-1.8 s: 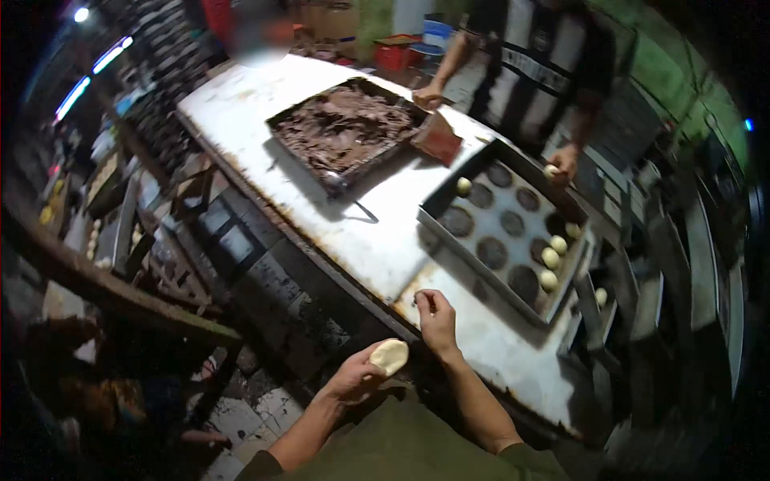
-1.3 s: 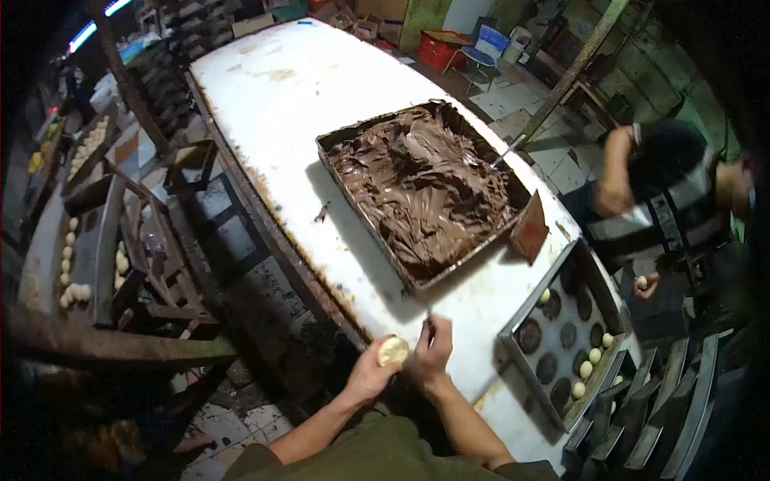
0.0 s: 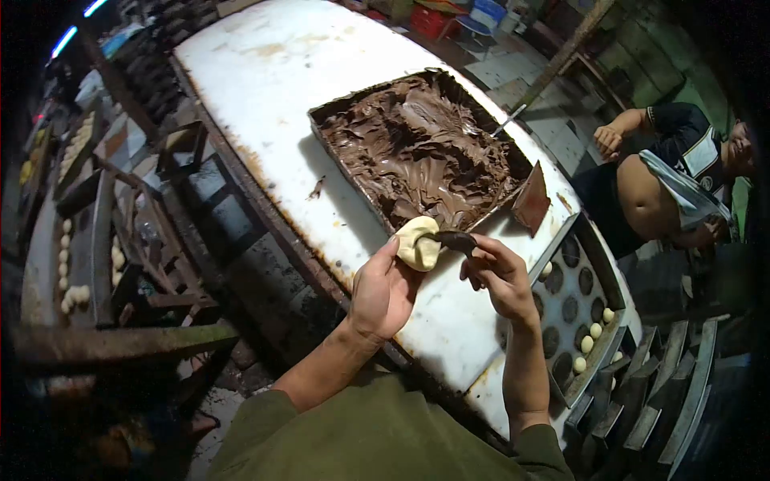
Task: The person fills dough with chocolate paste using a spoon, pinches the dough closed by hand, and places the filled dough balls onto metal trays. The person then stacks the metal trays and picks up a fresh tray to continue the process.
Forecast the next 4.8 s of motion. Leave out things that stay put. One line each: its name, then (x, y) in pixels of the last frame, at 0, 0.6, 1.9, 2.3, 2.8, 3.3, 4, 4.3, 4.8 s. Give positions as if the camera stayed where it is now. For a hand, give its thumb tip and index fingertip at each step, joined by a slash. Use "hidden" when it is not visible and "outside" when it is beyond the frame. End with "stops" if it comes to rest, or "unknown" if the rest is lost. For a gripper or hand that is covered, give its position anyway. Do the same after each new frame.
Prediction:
metal spoon: (455, 242) (451, 278) (443, 281) stops
pale dough ball: (417, 243) (350, 405) (525, 467) hidden hidden hidden hidden (676, 448) hidden
pale dough ball: (546, 268) (546, 268) (546, 268) (546, 268) (546, 268) (552, 351) (540, 462) (511, 450) (380, 466)
left hand: (390, 232)/(420, 221) (331, 428)/(322, 381) (529, 468)/(534, 461) (550, 419)/(559, 411) (571, 308)/(580, 297) (565, 273)/(566, 268) (545, 459)/(546, 449) (513, 449)/(518, 436) (389, 468)/(389, 451)
right hand: (472, 266)/(464, 236) (448, 300)/(453, 278) (531, 468)/(533, 466) (549, 420)/(549, 419) (543, 428)/(545, 428) (540, 433)/(543, 429) unknown

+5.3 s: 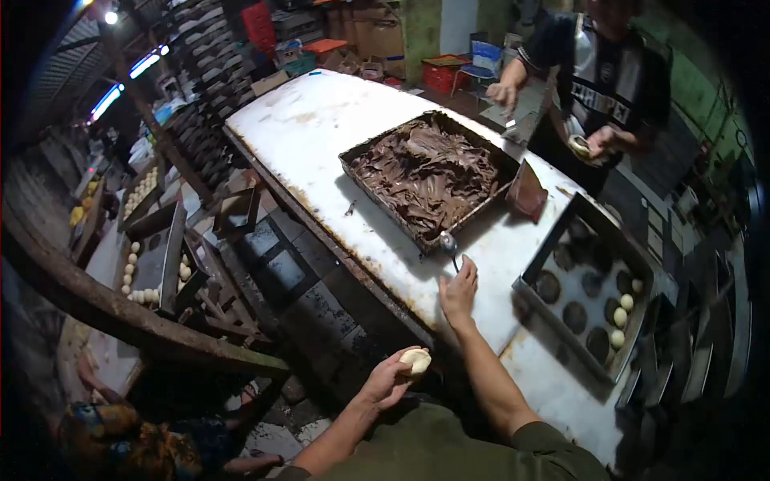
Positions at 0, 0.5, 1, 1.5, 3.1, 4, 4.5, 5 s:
metal spoon: (452, 253) (417, 207) (446, 206) (417, 202) (451, 260) stops
pale dough ball: (415, 361) (428, 264) (365, 203) (396, 179) (501, 435) (573, 439) (597, 438) (652, 435)
pale dough ball: (617, 339) (617, 339) (617, 339) (617, 339) (617, 339) (617, 339) (617, 339) (606, 364)
left hand: (412, 363)/(422, 345) (420, 280)/(435, 254) (362, 204)/(376, 200) (382, 176)/(405, 171) (515, 436)/(522, 421) (609, 382)/(613, 368) (621, 351)/(622, 345) (624, 338)/(627, 330)
right hand: (445, 273)/(462, 258) (429, 211)/(424, 197) (447, 199)/(444, 198) (428, 202)/(416, 183) (510, 434)/(515, 431) (588, 431)/(591, 431) (601, 431)/(602, 432) (599, 416)/(598, 417)

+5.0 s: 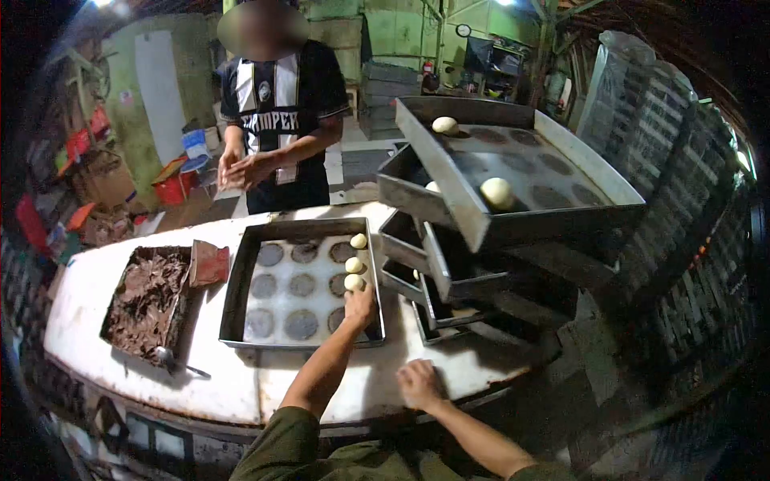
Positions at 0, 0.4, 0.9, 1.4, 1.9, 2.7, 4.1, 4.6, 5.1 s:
metal spoon: (177, 363) (177, 363) (177, 363) (177, 363) (177, 363) (177, 363) (99, 332) (163, 356) (174, 368)
pale dough ball: (472, 343) (513, 288) (566, 196) (557, 192) hidden hidden hidden hidden hidden
pale dough ball: (351, 337) (339, 373) (383, 420) (326, 457) outside (195, 465) (101, 340) (98, 367) (137, 420)
left hand: (371, 294)/(369, 285) (333, 365)/(341, 362) (376, 423)/(385, 417) (315, 460)/(321, 450) outside (198, 475)/(189, 453) (90, 340)/(96, 332) (85, 370)/(84, 355) (129, 424)/(124, 404)
right hand: (401, 373)/(405, 373) (493, 408)/(481, 401) (569, 177)/(560, 170) (562, 196)/(548, 179) (492, 328)/(465, 274) (156, 431)/(161, 428) (97, 334)/(92, 323) (167, 365)/(152, 350) (123, 423)/(120, 419)

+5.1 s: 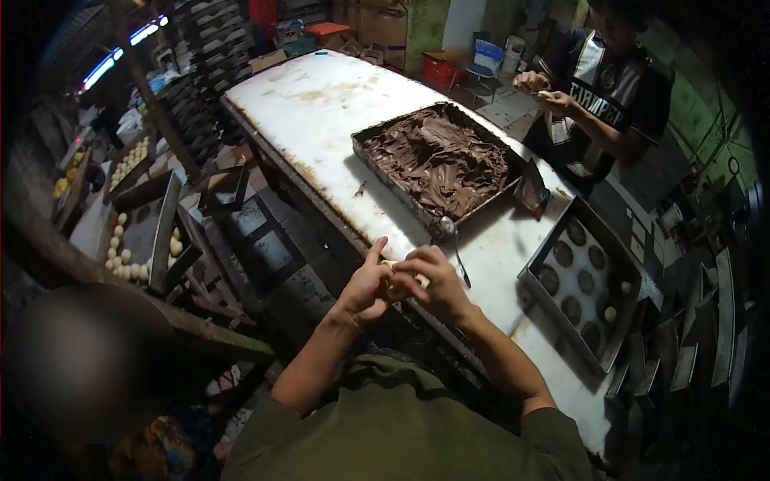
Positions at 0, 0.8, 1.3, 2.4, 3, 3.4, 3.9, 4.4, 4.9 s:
pale dough ball: (403, 275) (424, 455) (566, 444) hidden (623, 470) hidden hidden hidden hidden
pale dough ball: (610, 314) (610, 314) (610, 314) (610, 314) (609, 342) (606, 368) (523, 402) (441, 411) (421, 332)
left hand: (392, 274)/(387, 240) (424, 452)/(433, 437) (572, 456)/(578, 445) (571, 365)/(576, 363) (605, 311)/(607, 304) (621, 367)/(623, 350) (525, 408)/(535, 398) (444, 417)/(453, 399) (428, 335)/(425, 319)
right hand: (402, 275)/(399, 266) (435, 458)/(440, 450) (563, 446)/(571, 442) (584, 395)/(588, 399) (628, 472)/(628, 460) unknown

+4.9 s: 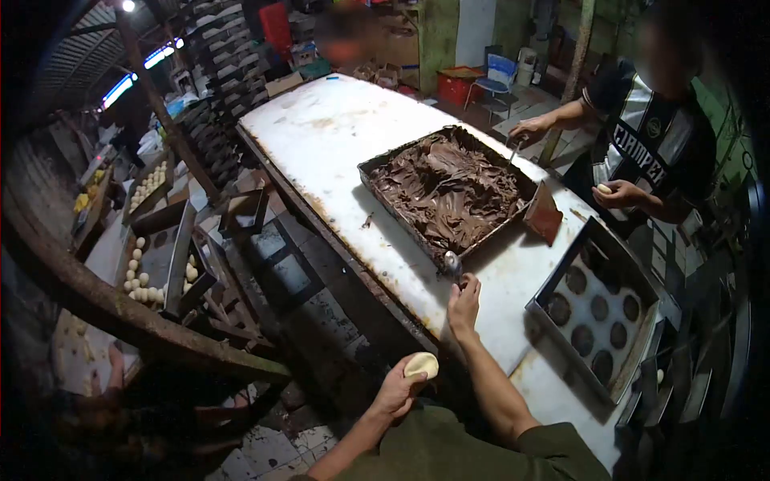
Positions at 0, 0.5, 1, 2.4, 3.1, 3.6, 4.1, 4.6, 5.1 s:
metal spoon: (455, 269) (469, 202) (441, 198) (475, 275) stops
pale dough ball: (421, 367) (432, 271) (377, 215) (352, 417) outside (493, 476) (574, 451) outside hidden
left hand: (426, 371)/(425, 354) (412, 271)/(434, 258) (364, 200)/(381, 202) (351, 416)/(361, 405) outside/(378, 477) (584, 471)/(590, 462) (546, 412)/(553, 396) (541, 418)/(553, 406) (594, 458)/(605, 447)
right hand: (455, 285)/(467, 275) (471, 203)/(471, 191) (439, 196)/(434, 188) (351, 432)/(346, 424) outside (577, 475)/(583, 471) (585, 441)/(589, 440) (600, 421)/(600, 425) unknown

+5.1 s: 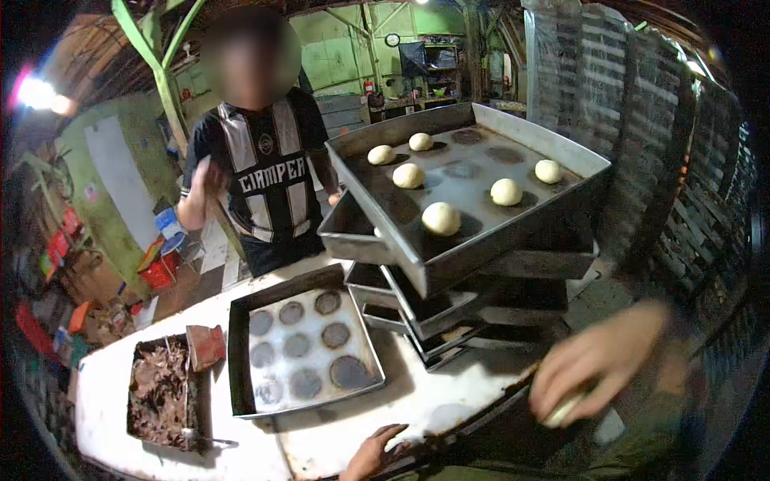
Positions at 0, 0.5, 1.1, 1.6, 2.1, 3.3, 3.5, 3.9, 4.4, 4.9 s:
pale dough ball: (563, 408) (506, 148) (506, 148) (506, 148) hidden hidden hidden hidden hidden hidden
square metal tray with nine round marks: (303, 344) (303, 344) (297, 347) (302, 385) (336, 462) (235, 378) (125, 380) (95, 403) (93, 447) hidden
left hand: (407, 442)/(407, 423) (406, 452)/(398, 436) (293, 421)/(283, 406) (317, 453)/(303, 449) outside outside outside unknown
right hand: (569, 411)/(545, 406) (495, 113)/(499, 104) (422, 430)/(421, 429) (432, 430)/(433, 429) (453, 476)/(446, 465) (315, 429)/(313, 427) (186, 414)/(189, 404) (112, 384)/(114, 387) unknown

